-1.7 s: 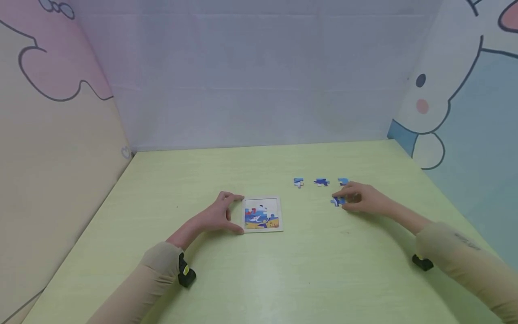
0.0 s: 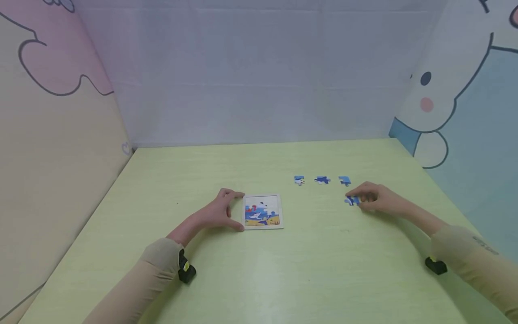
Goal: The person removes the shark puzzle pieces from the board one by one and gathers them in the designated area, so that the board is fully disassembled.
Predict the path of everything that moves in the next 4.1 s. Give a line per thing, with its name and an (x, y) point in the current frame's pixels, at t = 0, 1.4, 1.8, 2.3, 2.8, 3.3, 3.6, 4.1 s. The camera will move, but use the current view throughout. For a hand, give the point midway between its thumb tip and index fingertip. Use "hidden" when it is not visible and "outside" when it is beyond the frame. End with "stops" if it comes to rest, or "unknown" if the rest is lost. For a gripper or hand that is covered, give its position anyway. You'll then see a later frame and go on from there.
right hand: (351, 200) (352, 199) (352, 198) (352, 198) (352, 197) (352, 198) (352, 197) (339, 183)

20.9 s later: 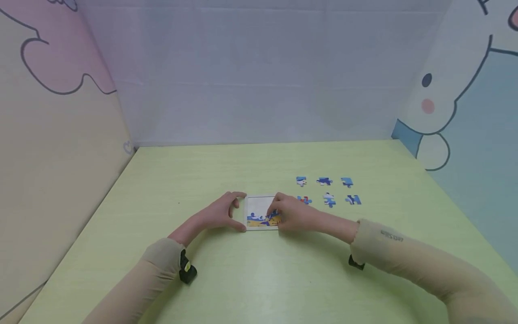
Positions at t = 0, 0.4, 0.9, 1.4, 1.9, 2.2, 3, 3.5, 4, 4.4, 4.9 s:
yellow and blue corner puzzle piece: (274, 220) (278, 219) (287, 220) (307, 220) (327, 219) (339, 220) (361, 221) stops
right hand: (272, 221) (275, 221) (285, 222) (305, 222) (325, 221) (337, 221) (356, 222) stops

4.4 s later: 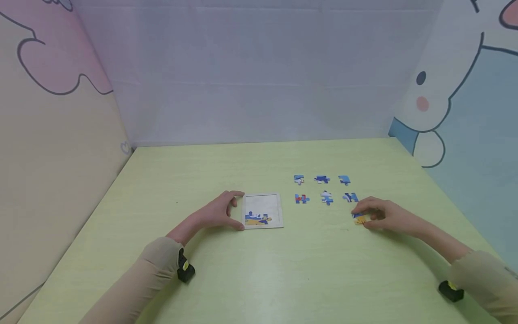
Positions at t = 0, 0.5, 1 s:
right hand: (356, 219) (353, 216) (333, 197)

